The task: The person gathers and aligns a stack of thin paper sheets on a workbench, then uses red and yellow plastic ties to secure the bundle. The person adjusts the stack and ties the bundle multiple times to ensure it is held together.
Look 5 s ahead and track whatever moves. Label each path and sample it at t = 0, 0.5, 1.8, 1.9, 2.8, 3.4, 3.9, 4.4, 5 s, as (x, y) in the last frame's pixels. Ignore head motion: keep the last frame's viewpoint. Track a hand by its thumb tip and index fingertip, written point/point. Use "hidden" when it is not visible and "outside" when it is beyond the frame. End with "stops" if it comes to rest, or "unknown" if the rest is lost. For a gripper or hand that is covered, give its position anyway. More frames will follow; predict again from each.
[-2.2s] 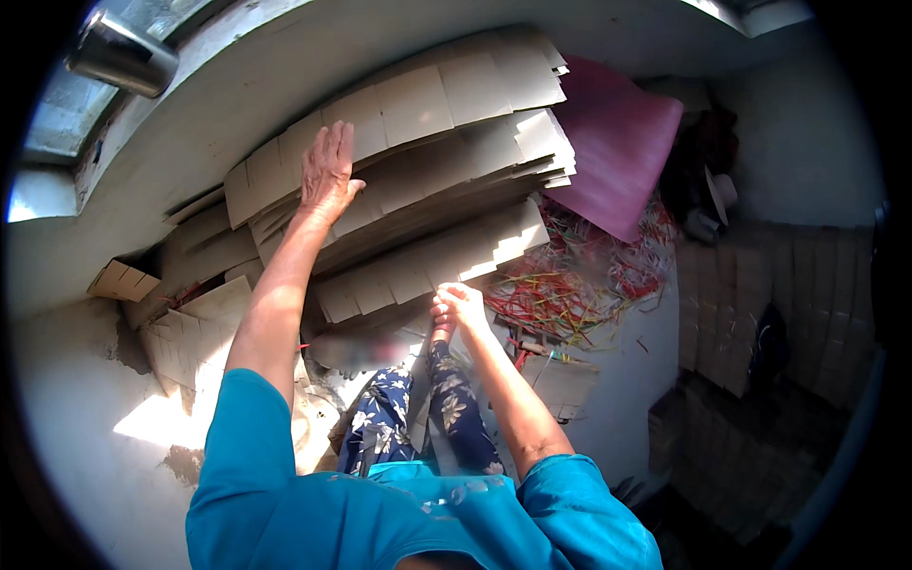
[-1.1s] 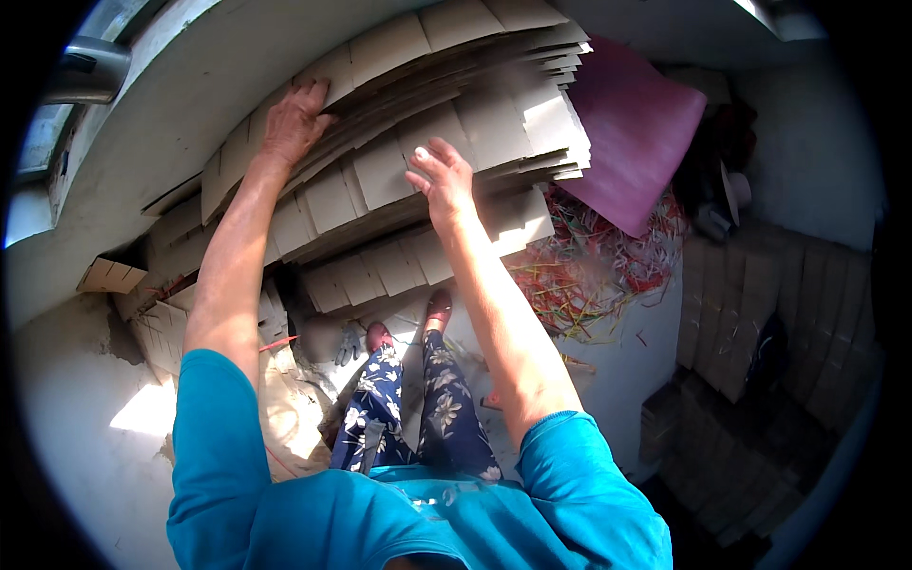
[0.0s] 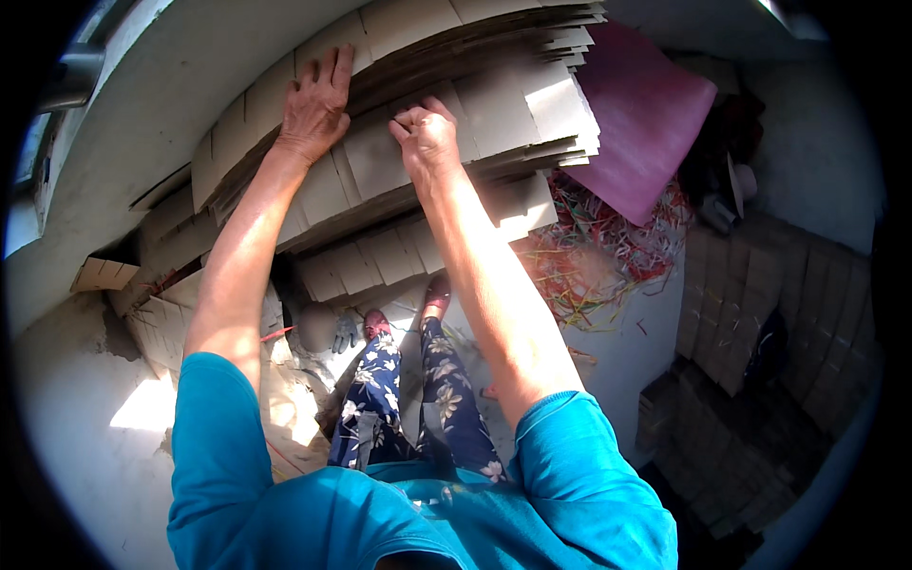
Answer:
small stack of slotted cardboard strips: (378, 46) (369, 47) (342, 74) (343, 76) (364, 114) (444, 319) (439, 280) (439, 251) (453, 253)
left hand: (337, 114)/(348, 48) (333, 111)/(346, 44) (325, 111)/(338, 38) (325, 112)/(342, 37) (292, 161)/(389, 73) (437, 384)/(463, 367) (441, 329)/(465, 310) (431, 288)/(455, 270) (411, 292)/(430, 263)
right hand: (401, 117)/(415, 94) (398, 90)/(409, 80) (379, 93)/(378, 81) (377, 92)/(376, 79) (421, 103)/(398, 65) (457, 320)/(446, 310) (461, 294)/(449, 285) (473, 276)/(464, 268) (474, 266)/(501, 260)

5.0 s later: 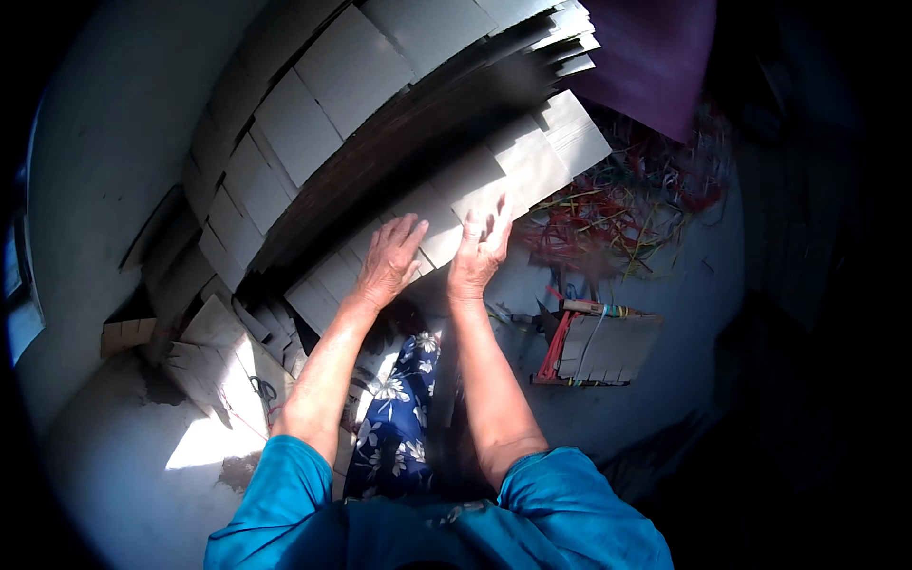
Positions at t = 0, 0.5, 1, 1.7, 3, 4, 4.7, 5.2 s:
thick stack of slotted cardboard strips: (342, 107) (342, 107) (357, 101) (344, 112) (340, 136) (226, 437) (266, 528) (327, 509)
left hand: (413, 264)/(424, 223) (335, 198)/(308, 127) (311, 186)/(308, 118) (309, 183)/(304, 119) (325, 178)/(320, 122) (331, 464)/(225, 457) (324, 539)/(293, 552) (357, 515)/(346, 513)
right hand: (473, 213)/(508, 198) (447, 115)/(427, 109) (444, 118)/(424, 109) (443, 119)/(422, 105) (459, 148)/(441, 134) (284, 394)/(258, 377) (217, 475)/(216, 445) (291, 483)/(296, 467)

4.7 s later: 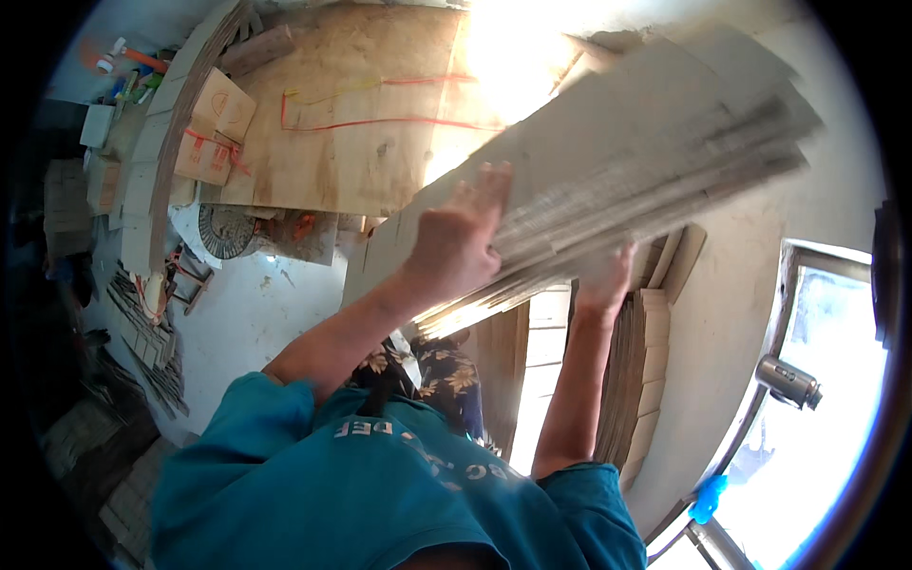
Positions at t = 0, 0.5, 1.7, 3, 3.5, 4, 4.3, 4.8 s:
thick stack of slotted cardboard strips: (563, 192) (409, 107) (395, 128) (398, 100) stops
left hand: (482, 239)/(506, 162) (358, 120)/(362, 93) (370, 133)/(352, 108) (363, 121)/(353, 109) (338, 117)/(334, 107) (352, 128)/(350, 111) (357, 128)/(350, 108) (343, 134)/(338, 112)
right hand: (632, 240)/(622, 225) (460, 85)/(462, 103) (421, 111)/(455, 100) (361, 113)/(358, 82) (368, 116)/(365, 85) unknown

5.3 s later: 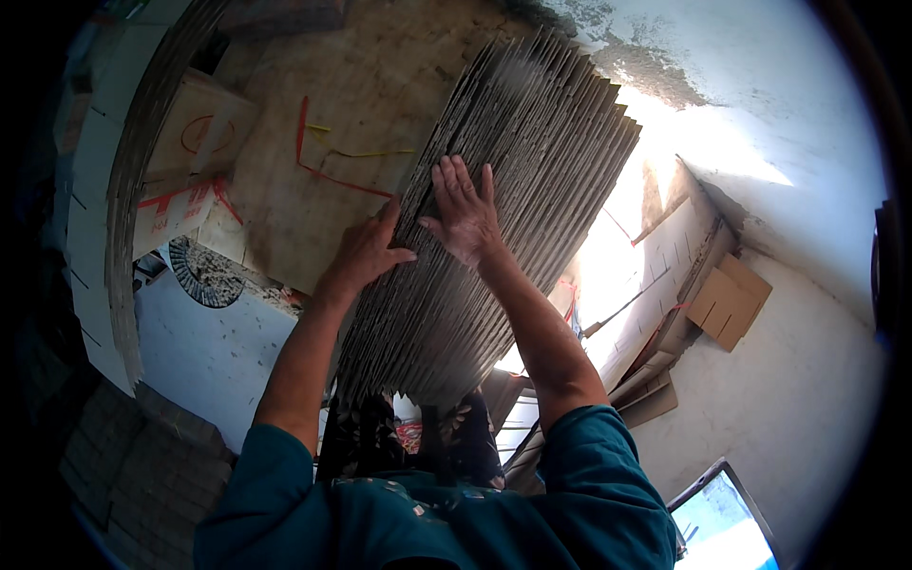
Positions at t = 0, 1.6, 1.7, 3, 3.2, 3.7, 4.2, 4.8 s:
left hand: (406, 250)/(396, 194) (394, 242)/(371, 181) (395, 240)/(372, 180) (418, 234)/(397, 158) unknown
right hand: (423, 221)/(439, 169) (425, 226)/(441, 180) (426, 226)/(441, 180) (432, 235)/(448, 187) (430, 234)/(448, 188) (431, 232)/(446, 187) (429, 230)/(444, 186) (437, 215)/(466, 179)

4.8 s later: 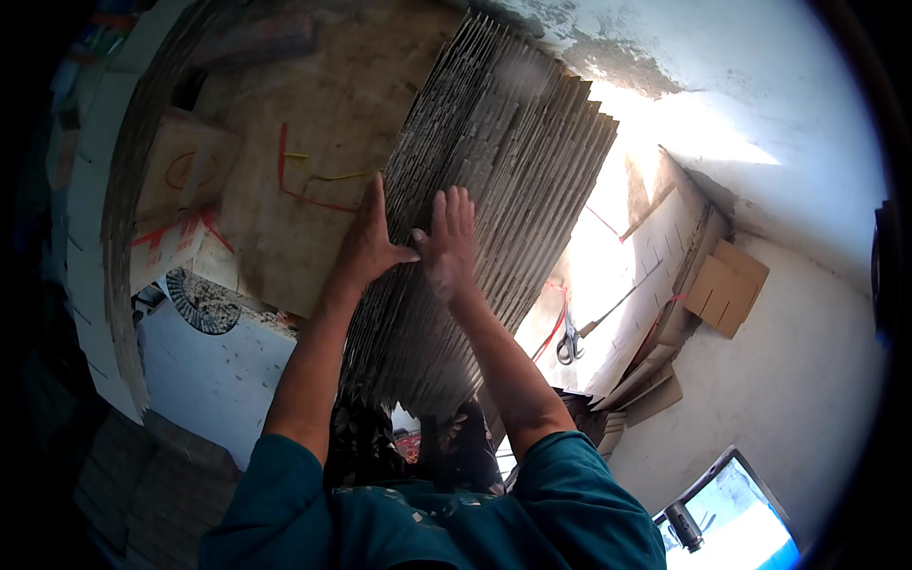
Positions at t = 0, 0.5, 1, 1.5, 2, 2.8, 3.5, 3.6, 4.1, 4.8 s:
right hand: (417, 231)/(442, 193) (454, 239)/(488, 208) (431, 245)/(449, 215) (485, 243)/(521, 222) (451, 242)/(491, 218) (495, 272)/(545, 250) (495, 270)/(521, 227) (500, 267)/(523, 223) (494, 270)/(507, 244) (497, 269)/(522, 238)

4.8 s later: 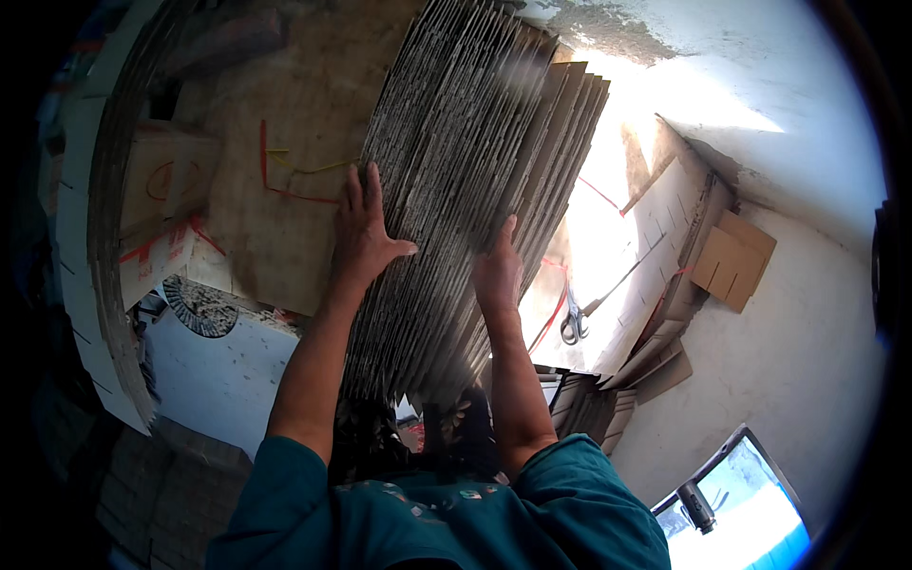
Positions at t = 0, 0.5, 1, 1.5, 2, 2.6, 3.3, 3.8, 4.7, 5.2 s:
thick stack of slotted cardboard strips: (456, 202) (457, 203) (456, 204) (445, 201) (451, 204) (452, 204) (448, 203) (435, 199) (458, 172) (462, 179)
right hand: (493, 251)/(516, 217) (502, 232)/(528, 194) (533, 238)/(567, 220) (487, 228)/(524, 204) (512, 234)/(535, 207) (517, 245)/(531, 208) (504, 233)/(525, 193) (528, 234)/(495, 220) (546, 180)/(521, 166) (536, 180)/(510, 167)

